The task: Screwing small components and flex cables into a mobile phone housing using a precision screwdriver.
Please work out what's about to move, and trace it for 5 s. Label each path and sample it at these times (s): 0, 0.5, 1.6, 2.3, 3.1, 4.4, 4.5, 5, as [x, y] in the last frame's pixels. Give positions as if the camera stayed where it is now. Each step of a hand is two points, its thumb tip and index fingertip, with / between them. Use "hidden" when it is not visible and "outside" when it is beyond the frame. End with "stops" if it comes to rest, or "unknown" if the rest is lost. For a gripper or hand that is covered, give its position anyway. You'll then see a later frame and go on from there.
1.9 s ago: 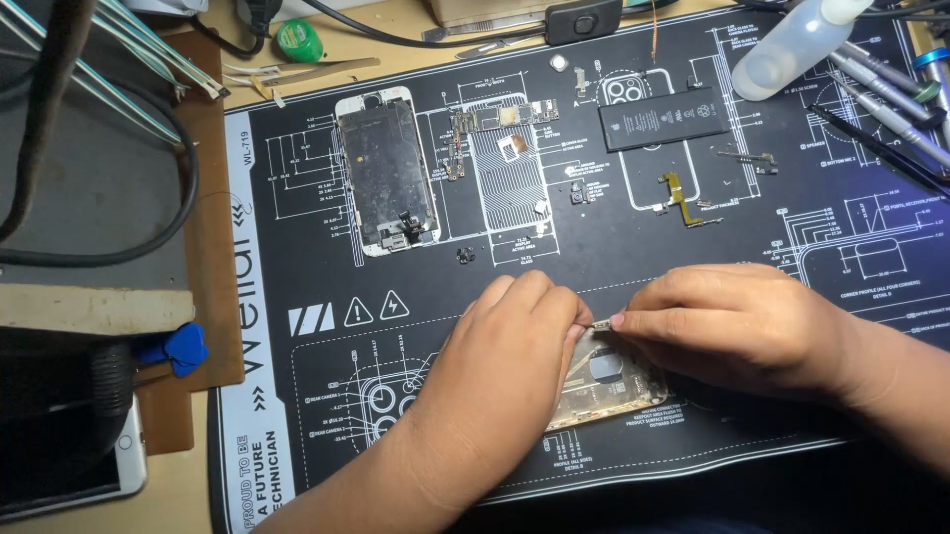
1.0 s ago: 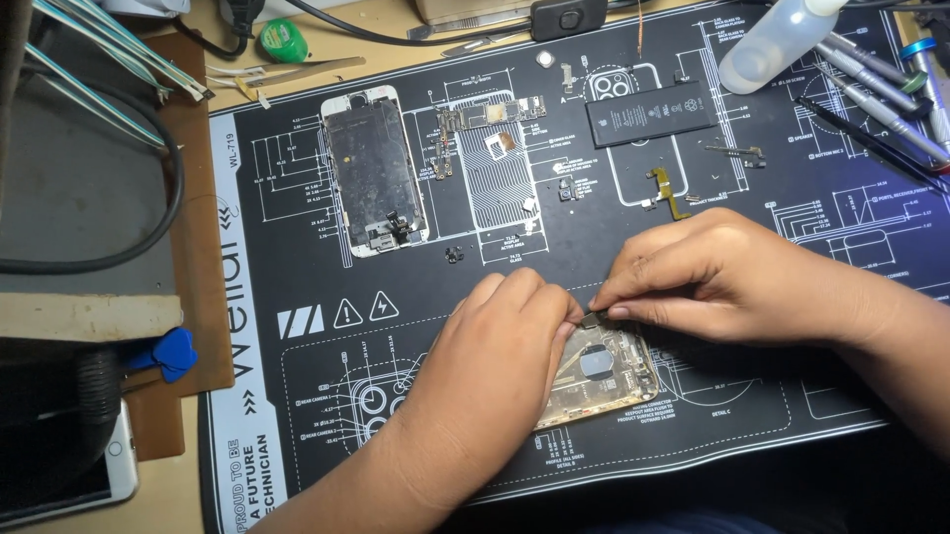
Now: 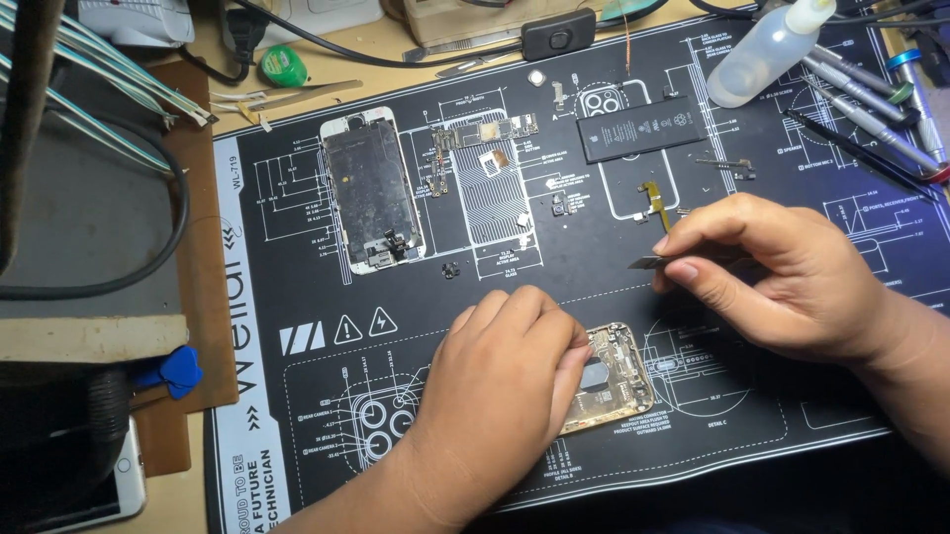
gold phone housing: [579, 386] [581, 383] [593, 387] [568, 386] [561, 390] [567, 403] stops
flat metal pry tool: [675, 261] [692, 284] [625, 337] [766, 187] [598, 345] hidden hidden [598, 339]
left hand: [580, 351]/[573, 349] [583, 342]/[567, 353] [588, 350]/[580, 343] [558, 346]/[546, 348] [538, 344]/[531, 350] [540, 343]/[553, 354] stops
right hand: [683, 271]/[669, 250] [652, 301]/[662, 296] [625, 339]/[612, 335] [768, 190]/[751, 172] [626, 346]/[607, 325] [621, 351]/[593, 321] stops

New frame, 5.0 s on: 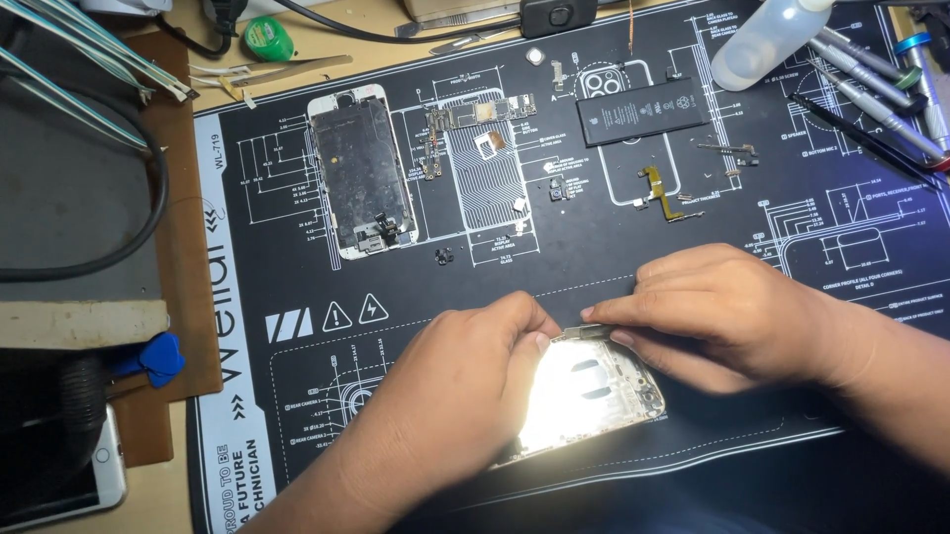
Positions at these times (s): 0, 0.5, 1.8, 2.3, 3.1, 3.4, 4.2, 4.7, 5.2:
flat metal pry tool: [597, 329] [599, 325] [596, 344] [593, 348] [592, 349] [590, 350] [586, 366] [644, 318] [655, 396]
left hand: [537, 336]/[553, 350] [539, 338]/[553, 352] [546, 347]/[555, 355] [547, 347]/[551, 354] [549, 355]/[550, 360] [551, 357]/[550, 364] [554, 357]/[560, 361] [555, 349]/[560, 353] [555, 342]/[554, 343]
right hand: [619, 338]/[590, 313] [623, 330]/[586, 320] [615, 347]/[588, 325] [617, 362]/[583, 330] [605, 356]/[581, 336] [611, 356]/[579, 341] [635, 351]/[581, 353] [645, 330]/[613, 314] [628, 338]/[586, 331]

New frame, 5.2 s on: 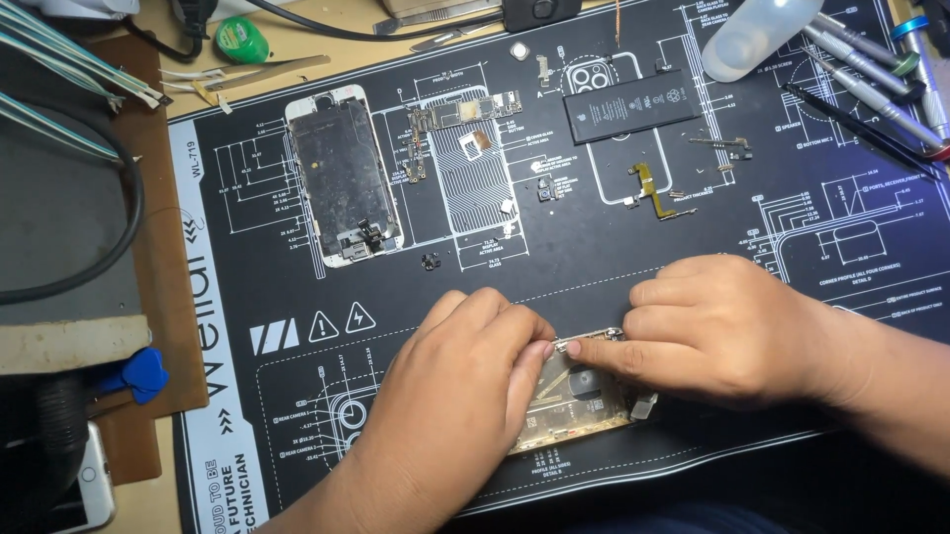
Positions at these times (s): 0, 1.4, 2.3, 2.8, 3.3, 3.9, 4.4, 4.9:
flat metal pry tool: [643, 405] [630, 390] [651, 368] [642, 386] [637, 383] [625, 389] [771, 142] [757, 155]
right hand: [615, 345]/[573, 339] [605, 345]/[563, 341] [627, 339]/[603, 351] [599, 356]/[590, 338] [615, 360]/[587, 335] [609, 355]/[595, 349] [741, 162]/[725, 148] [716, 159]/[699, 143]

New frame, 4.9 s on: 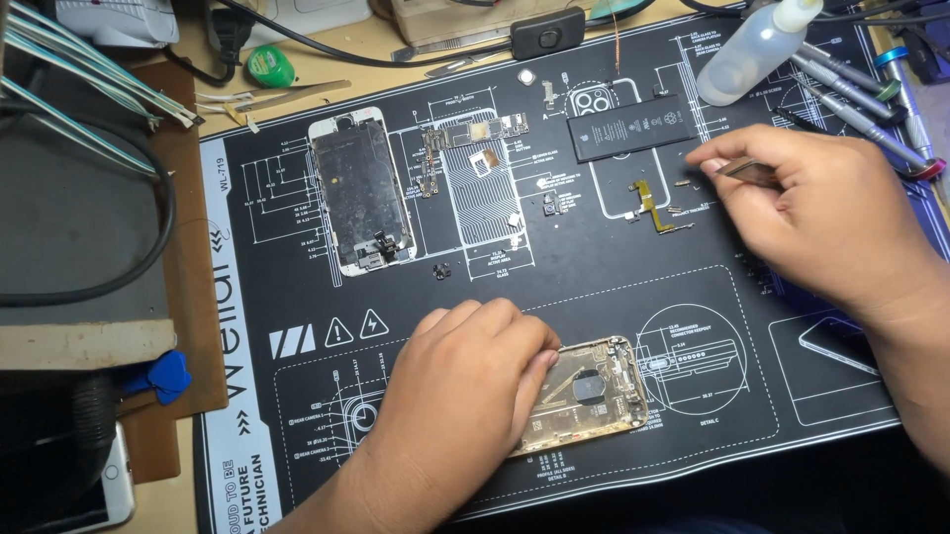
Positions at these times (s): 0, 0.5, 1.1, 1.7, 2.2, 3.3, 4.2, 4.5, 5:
gold phone housing: [552, 399] [556, 402] [552, 397] [566, 402] [587, 396] [559, 377] [562, 323] [563, 327] [568, 369]
flat metal pry tool: [750, 172] [671, 348] [742, 205] [830, 198] [858, 223] stops
left hand: [547, 353]/[547, 358] [510, 347]/[509, 342] [491, 451]/[500, 363] [496, 434]/[519, 378] [509, 363]/[548, 313] [531, 328]/[549, 279] [558, 398]/[515, 252] [560, 406]/[516, 295] [571, 442]/[541, 332]
right hand: [712, 176]/[696, 161] [629, 340]/[609, 323] [752, 209]/[741, 194] [818, 205]/[842, 156] [620, 330]/[576, 296] [609, 335]/[571, 278] [642, 295]/[598, 253] [638, 305]/[602, 259] [657, 351]/[609, 321]

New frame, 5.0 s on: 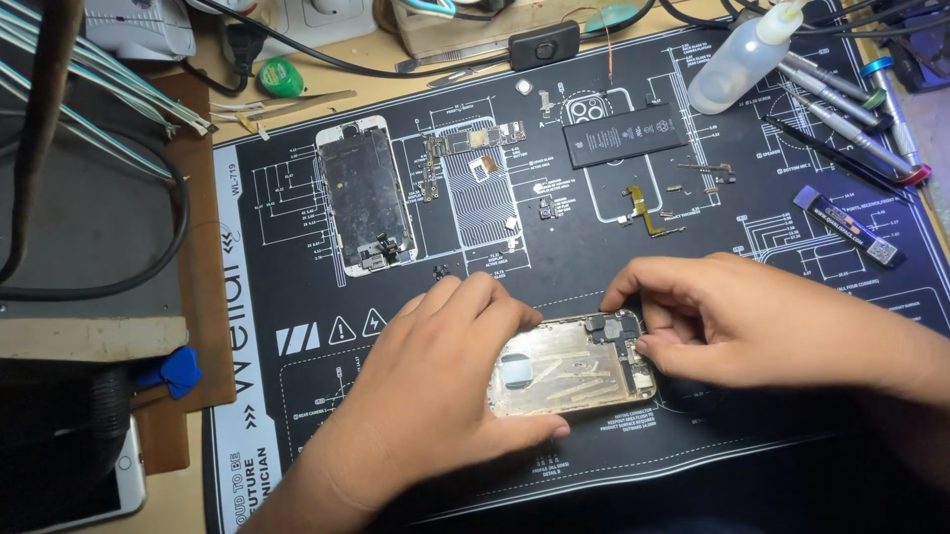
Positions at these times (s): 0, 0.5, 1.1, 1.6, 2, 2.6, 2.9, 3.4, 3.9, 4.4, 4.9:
silver screwdriver with red cap: [855, 136] [855, 136] [855, 136] [867, 123] [874, 112] [812, 127] [621, 128] [727, 8] outside outside outside
translucent squeeze bottle: [739, 64] [739, 64] [739, 64] [739, 64] [739, 64] [739, 64] [643, 163] [669, 101] [653, 42] [661, 53] [580, 42]
left hand: [566, 436]/[537, 330] [558, 452]/[521, 338] [535, 422]/[527, 319] [532, 422]/[524, 321] [532, 420]/[520, 326] [522, 425]/[508, 341] [528, 425]/[504, 351] stops
right hand: [651, 349]/[605, 322] [793, 168]/[788, 166] outside/[947, 103] [880, 146]/[878, 162] [865, 157]/[885, 161] [806, 191]/[853, 218] [663, 206]/[695, 171] [683, 130]/[687, 67] [662, 68]/[733, 43] [671, 72]/[729, 76] [601, 70]/[660, 65]

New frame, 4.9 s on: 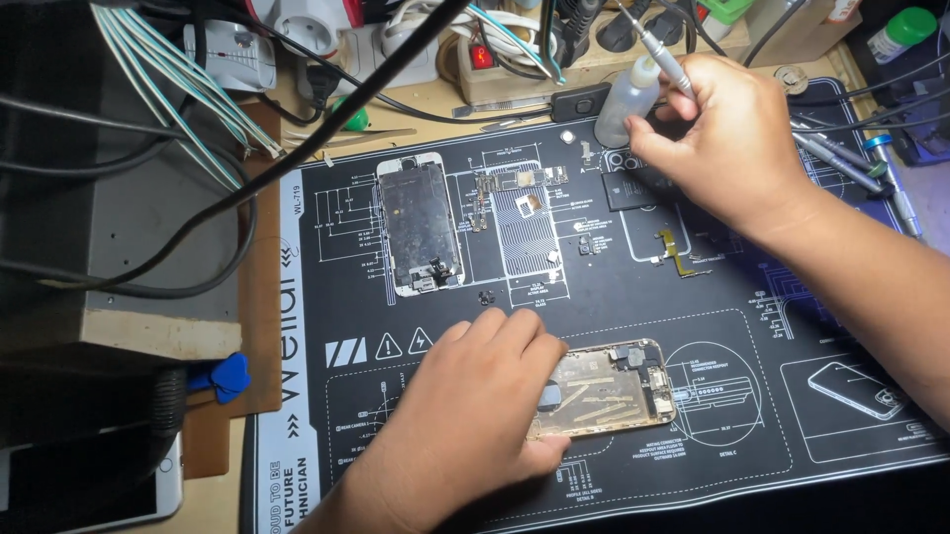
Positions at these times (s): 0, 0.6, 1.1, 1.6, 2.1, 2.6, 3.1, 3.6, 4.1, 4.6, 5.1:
silver screwdriver with red cap: [668, 65] [728, 167] [762, 271] [778, 262] [709, 329] [679, 323] [677, 323] [672, 330] [657, 334] [658, 326] [653, 337]
left hand: [562, 445]/[545, 374] [563, 441]/[543, 372] [551, 433]/[551, 350] [610, 357]/[595, 339] [594, 333]/[587, 334] [590, 332]/[586, 334] [590, 333]/[583, 336] [591, 335]/[585, 338] [588, 454]/[569, 355] [576, 439]/[564, 362] [574, 439]/[561, 361]
right hand: [641, 127]/[696, 127] [751, 183]/[770, 215] [765, 298]/[757, 276] [752, 279]/[768, 231] [666, 357]/[744, 308] [644, 350]/[705, 313] [649, 351]/[706, 305] [635, 352]/[699, 317] [631, 351]/[673, 325] [625, 359]/[680, 318] [644, 362]/[674, 335]

